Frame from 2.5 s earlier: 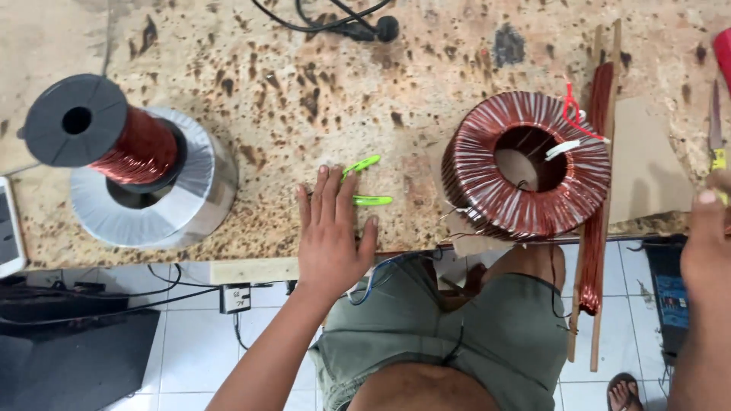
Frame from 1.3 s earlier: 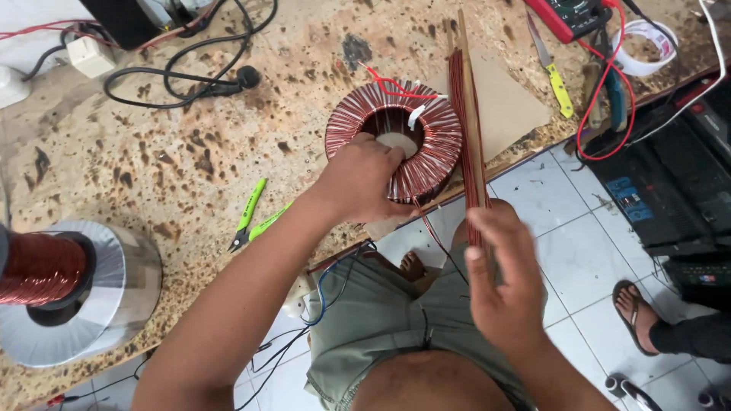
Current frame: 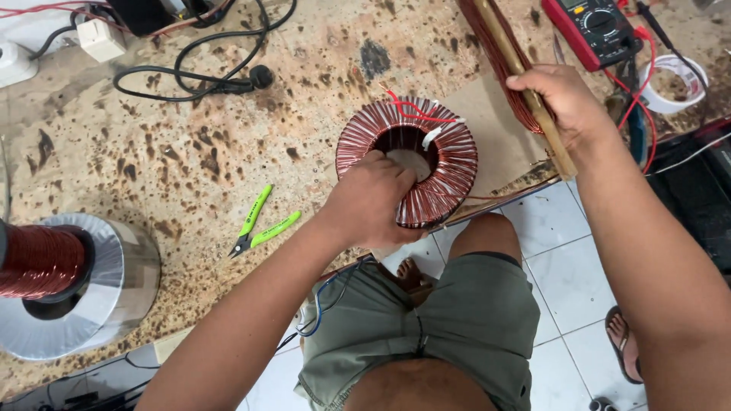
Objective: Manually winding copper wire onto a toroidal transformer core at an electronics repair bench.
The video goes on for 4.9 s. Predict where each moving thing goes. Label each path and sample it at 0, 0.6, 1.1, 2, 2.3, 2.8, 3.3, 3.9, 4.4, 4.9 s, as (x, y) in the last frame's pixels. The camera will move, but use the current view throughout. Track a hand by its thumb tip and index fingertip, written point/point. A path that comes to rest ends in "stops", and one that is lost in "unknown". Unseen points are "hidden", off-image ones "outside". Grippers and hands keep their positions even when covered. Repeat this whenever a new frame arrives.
copper-wound toroidal transformer: (407, 160) (408, 160) (423, 170) (414, 116) (414, 119) (411, 119) (415, 114) (416, 114) (424, 116) (420, 119)
wooden shuttle wound with copper wire: (512, 63) (536, 15) stops
left hand: (426, 239)/(401, 196) (429, 237)/(403, 193) (460, 232)/(435, 186) (440, 67)/(442, 85) (456, 60)/(456, 91) (355, 123)/(309, 59) (418, 130)/(346, 82) (387, 131)/(338, 77) (446, 132)/(416, 49) (444, 134)/(416, 40)
right hand: (508, 86)/(520, 81) (427, 244)/(414, 250) (426, 251)/(435, 286) (496, 132)/(487, 117) (472, 50)/(459, 53) (467, 41)/(461, 68) (458, 40)/(461, 68) (460, 35)/(450, 55) (449, 34)/(453, 60) (445, 34)/(450, 58)

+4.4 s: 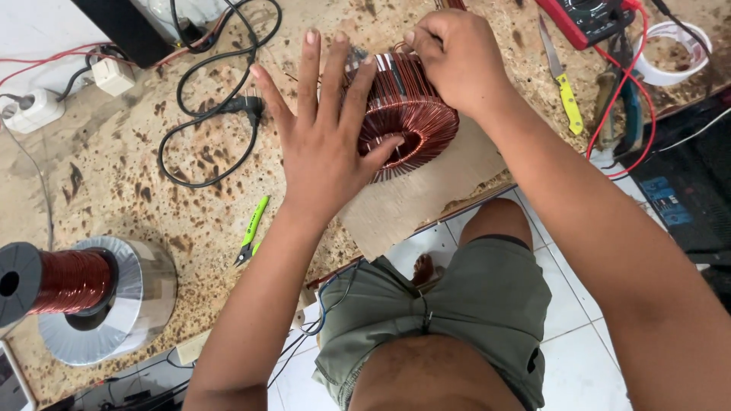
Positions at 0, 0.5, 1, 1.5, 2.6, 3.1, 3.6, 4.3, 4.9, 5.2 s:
copper-wound toroidal transformer: (394, 116) (390, 121) (385, 123) (375, 123) (383, 121) (388, 119) (385, 118) (385, 119) (388, 113) (388, 113)
green-handled wire cutters: (252, 233) (252, 233) (252, 233) (252, 233) (252, 233) (252, 233) (256, 248) (458, 277) (477, 235) (471, 239)
left hand: (411, 131)/(365, 57) (409, 133)/(369, 47) (406, 131)/(383, 76) (381, 136)/(371, 77) (401, 125)/(369, 79) (412, 122)/(380, 78) (410, 129)/(400, 37) (417, 105)/(406, 46) (405, 134)/(405, 86) (422, 176)/(430, 156)
right hand: (409, 33)/(415, 58) (404, 34)/(413, 56) (408, 39)/(412, 53) (438, 138)/(450, 103) (441, 186)/(429, 162) (502, 217)/(483, 220) (260, 255)/(237, 229) (430, 263)/(431, 256) (454, 225)/(450, 214) (450, 224)/(440, 217)

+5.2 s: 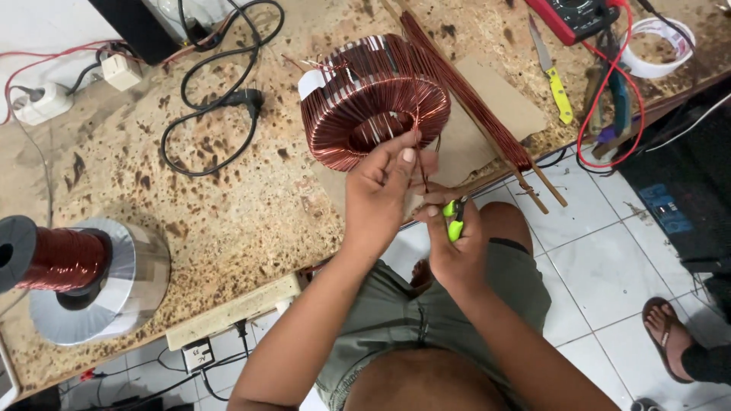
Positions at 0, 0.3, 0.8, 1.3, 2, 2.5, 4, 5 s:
wooden shuttle wound with copper wire: (466, 94) (466, 94) (466, 94) (466, 94) (466, 94) (466, 94) (480, 78) (389, 229)
green-handled wire cutters: (455, 218) (466, 230) (452, 183) (436, 191) (436, 192) (437, 183) (528, 102) (528, 102)
left hand: (406, 154)/(414, 136) (412, 171)/(431, 165) (417, 197)/(428, 194) (411, 198)/(419, 194) (414, 198)/(415, 194) (408, 198)/(409, 193) (453, 227)/(460, 223) outside/(364, 286)
right hand: (435, 204)/(426, 198) (448, 220)/(450, 196) (481, 190)/(444, 164) (464, 192)/(424, 174) (451, 188)/(454, 189) (441, 184)/(429, 171) (510, 146)/(510, 146) (484, 357)/(428, 331)

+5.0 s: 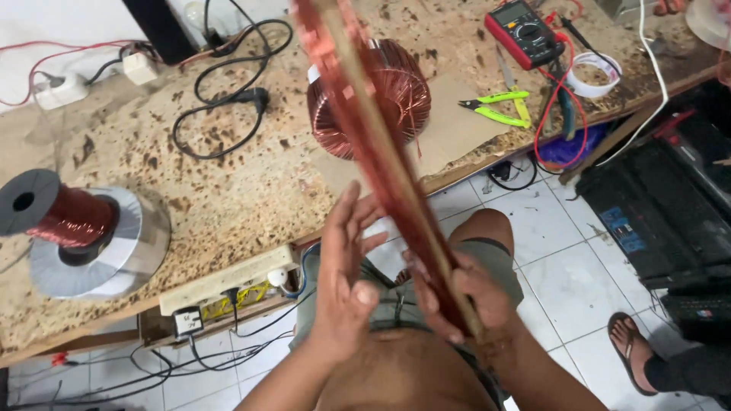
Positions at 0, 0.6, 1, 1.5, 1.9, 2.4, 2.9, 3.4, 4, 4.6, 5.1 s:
wooden shuttle wound with copper wire: (383, 166) (140, 294) (114, 313) (85, 325) (98, 323) (229, 304) (354, 208) (675, 81) (629, 55) (582, 21) (582, 21)
left hand: (369, 290)/(361, 202) (212, 284)/(251, 298) (141, 295)/(193, 299) (93, 313)/(151, 285) (99, 330)/(157, 298) (147, 294)/(189, 273) (296, 235)/(333, 216) (446, 236)/(441, 206) (321, 256)/(311, 236) (396, 102)/(376, 16) (384, 97)/(377, 33)
right hand: (455, 278)/(410, 265) (341, 340)/(338, 317) (370, 375)/(354, 371) (401, 323)/(398, 308) (382, 324)/(381, 318) (377, 335)/(389, 316) (442, 336)/(433, 255) (586, 186)/(599, 190) (618, 51)/(618, 58) (433, 108)/(424, 108) (399, 125)/(390, 116)

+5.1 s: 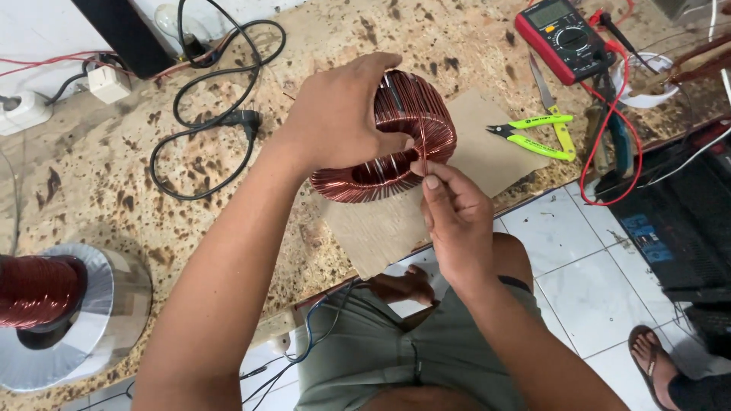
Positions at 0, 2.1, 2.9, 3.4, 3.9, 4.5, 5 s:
copper-wound toroidal transformer: (384, 137) (380, 135) (368, 142) (374, 147) (381, 192) (387, 178) (380, 129)
left hand: (408, 141)/(397, 58) (394, 138)/(406, 64) (380, 144)/(381, 74) (391, 163)/(389, 84) (395, 252)/(358, 138) (428, 202)/(393, 98) (382, 126)/(408, 62)
right hand: (428, 181)/(415, 164) (466, 173)/(425, 164) (411, 110)/(392, 102) (425, 121)/(410, 108) (450, 104)/(462, 65) (468, 125)/(457, 99) (434, 42)/(409, 34)

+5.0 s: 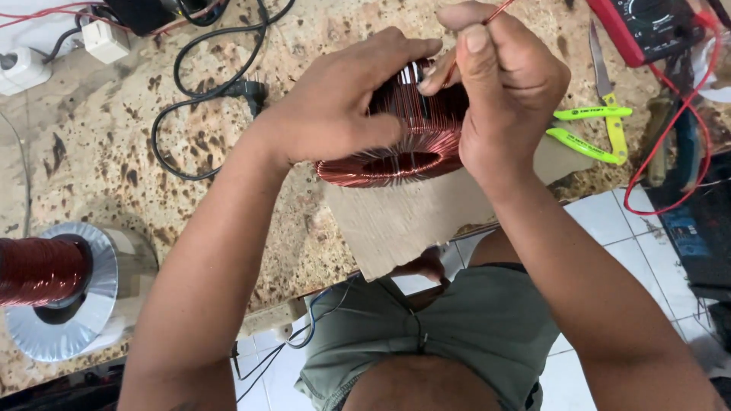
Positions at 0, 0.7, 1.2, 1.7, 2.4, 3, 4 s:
copper-wound toroidal transformer: (397, 123) (402, 135) (385, 138) (389, 145) (399, 132) (409, 132) (408, 134)
left hand: (399, 129)/(437, 47) (421, 154)/(394, 41) (338, 139)/(277, 100) (425, 150)/(435, 83) (450, 74)/(440, 111) (469, 76)/(468, 103) (438, 57)/(445, 69)
right hand: (473, 39)/(441, 19) (469, 70)/(433, 100) (482, 81)/(444, 74) (482, 102)/(449, 95) (491, 187)/(447, 156) (484, 193)/(441, 161) (438, 162)/(509, 109)

